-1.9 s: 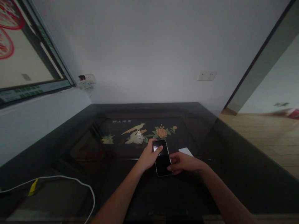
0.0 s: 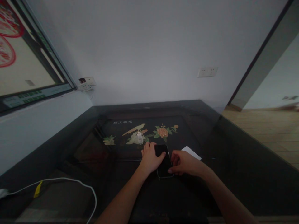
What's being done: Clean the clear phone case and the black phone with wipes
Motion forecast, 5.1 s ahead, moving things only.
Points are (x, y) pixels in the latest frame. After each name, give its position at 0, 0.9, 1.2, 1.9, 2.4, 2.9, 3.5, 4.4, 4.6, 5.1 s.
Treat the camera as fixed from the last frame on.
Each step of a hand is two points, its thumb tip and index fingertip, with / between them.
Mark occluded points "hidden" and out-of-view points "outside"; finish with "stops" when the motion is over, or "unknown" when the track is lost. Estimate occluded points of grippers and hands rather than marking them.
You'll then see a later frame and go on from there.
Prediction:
left hand: (164, 153)/(157, 145) (157, 148)/(155, 146) (159, 149)/(156, 147) (158, 149)/(156, 147) (157, 148)/(154, 146) (171, 153)/(159, 144) (171, 151)/(160, 145) (170, 151)/(158, 144) stops
right hand: (169, 172)/(173, 163) (175, 148)/(180, 153) (172, 148)/(176, 151) (171, 150)/(174, 153) (172, 146)/(175, 150) (173, 145)/(175, 148) (171, 148)/(173, 152) (170, 149)/(171, 154) stops

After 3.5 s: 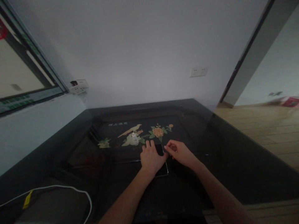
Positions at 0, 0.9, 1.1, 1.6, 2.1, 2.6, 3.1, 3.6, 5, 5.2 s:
black phone: (160, 160) (160, 160) (160, 160) (159, 160) (154, 155) (155, 156) (156, 155) (158, 152) (159, 153) (162, 154)
clear patterned phone case: (160, 160) (160, 160) (160, 160) (159, 160) (154, 155) (155, 156) (156, 155) (158, 152) (159, 153) (162, 154)
left hand: (165, 150)/(154, 145) (164, 150)/(153, 144) (164, 151)/(152, 145) (163, 151)/(151, 146) (159, 147)/(150, 140) (159, 146)/(152, 139) (160, 146)/(151, 138) (148, 139)/(150, 134) (147, 138)/(152, 139) (151, 140)/(157, 138)
right hand: (165, 147)/(167, 151) (163, 149)/(165, 153) (163, 149)/(165, 154) (162, 150)/(165, 154) (163, 146)/(164, 150) (159, 150)/(157, 157) (157, 159)/(154, 156) (158, 152)/(155, 152) (160, 154)/(155, 147) (165, 154)/(158, 149)

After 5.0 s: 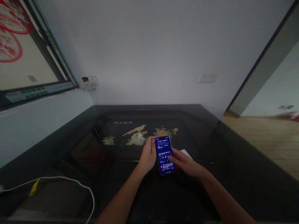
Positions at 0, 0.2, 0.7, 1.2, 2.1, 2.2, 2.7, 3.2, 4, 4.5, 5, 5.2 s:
black phone: (165, 156) (168, 157) (161, 161) (165, 155) (167, 154) (167, 154) (167, 154) (168, 154) (165, 154) (170, 158) (172, 159) (172, 160)
clear patterned phone case: (165, 156) (168, 157) (160, 161) (164, 155) (167, 155) (167, 154) (167, 154) (167, 154) (162, 156) (157, 161) (158, 167) (158, 166)
left hand: (155, 139)/(160, 141) (160, 142)/(165, 140) (159, 144)/(166, 141) (168, 154)/(168, 141) (170, 159)/(167, 144) (170, 159)/(167, 144) (171, 159)/(167, 144) (171, 158)/(167, 144) (169, 155)/(162, 142) (159, 143)/(159, 135) (160, 143)/(161, 147) (160, 148)/(160, 147)
right hand: (168, 157)/(162, 150) (172, 158)/(165, 152) (165, 163)/(160, 162) (172, 148)/(165, 154) (170, 154)/(165, 153) (170, 154)/(165, 153) (169, 153)/(165, 153) (169, 152)/(165, 152) (170, 151)/(169, 150) (178, 144)/(177, 146) (180, 143)/(178, 145) (180, 143)/(178, 145)

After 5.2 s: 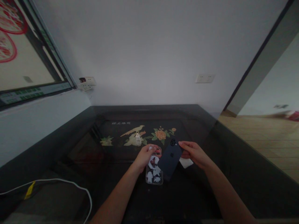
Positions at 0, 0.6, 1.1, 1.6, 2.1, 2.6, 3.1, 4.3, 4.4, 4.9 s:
black phone: (170, 159) (169, 160) (167, 163) (170, 158) (166, 153) (164, 154) (164, 155) (163, 157) (163, 157) (166, 161)
left hand: (158, 148)/(158, 147) (153, 150)/(153, 148) (154, 150)/(153, 147) (177, 165)/(172, 145) (170, 151)/(165, 141) (161, 143)/(169, 145) (168, 155)/(163, 148) (171, 154)/(161, 146) (168, 154)/(161, 145) (170, 157)/(165, 147)
right hand: (178, 143)/(175, 145) (175, 145)/(173, 147) (174, 146)/(172, 149) (174, 144)/(174, 148) (180, 138)/(173, 144) (172, 143)/(169, 147) (171, 146)/(167, 148) (169, 149)/(165, 149) (170, 147)/(167, 150) (168, 150)/(168, 146)

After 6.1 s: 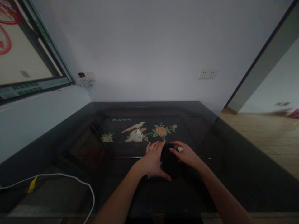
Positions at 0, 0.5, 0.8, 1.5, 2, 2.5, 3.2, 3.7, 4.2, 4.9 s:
small clear bottle: (139, 137) (139, 137) (139, 137) (139, 137) (139, 137) (139, 137) (139, 137) (156, 142) (161, 148) (160, 148)
white spray pump with tube: (138, 131) (138, 131) (138, 131) (138, 131) (139, 131) (139, 131) (139, 132) (161, 134) (171, 146) (170, 145)
left hand: (171, 182)/(167, 142) (171, 182)/(169, 143) (171, 182)/(169, 144) (171, 184)/(169, 144) (149, 134)/(145, 130) (144, 139)/(135, 132) (141, 139)/(138, 137) (160, 143)/(156, 141) (166, 150)/(166, 147) (164, 146)/(164, 149)
right hand: (170, 149)/(170, 145) (171, 147)/(170, 145) (172, 147)/(171, 146) (172, 147)/(171, 145) (174, 143)/(173, 143) (174, 142)/(172, 143) (174, 143)/(172, 145) (170, 144)/(168, 142) stops

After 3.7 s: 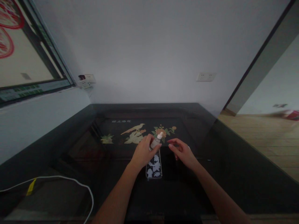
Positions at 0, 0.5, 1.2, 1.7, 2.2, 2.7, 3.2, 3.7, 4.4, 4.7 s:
small clear bottle: (155, 143) (160, 150) (160, 150) (160, 150) (160, 150) (160, 149) (153, 142) (142, 140) stops
white spray pump with tube: (160, 136) (170, 148) (170, 147) (170, 147) (170, 147) (171, 146) (181, 137) (183, 135) (184, 134) (186, 135)
left hand: (160, 145)/(156, 143) (166, 152)/(165, 148) (163, 148)/(163, 151) (163, 148)/(164, 151) (163, 148)/(164, 151) (163, 148)/(164, 151) (157, 141)/(154, 141) (145, 140)/(142, 139) (146, 141)/(140, 137) (143, 135)/(140, 134)
right hand: (169, 145)/(168, 144) (168, 146)/(169, 149) (168, 146)/(167, 146) (169, 145)/(168, 146) (169, 146)/(168, 147) (168, 146)/(166, 146) (177, 137)/(177, 136) (181, 136)/(183, 134) (183, 134)/(183, 132) (186, 133)/(185, 133)

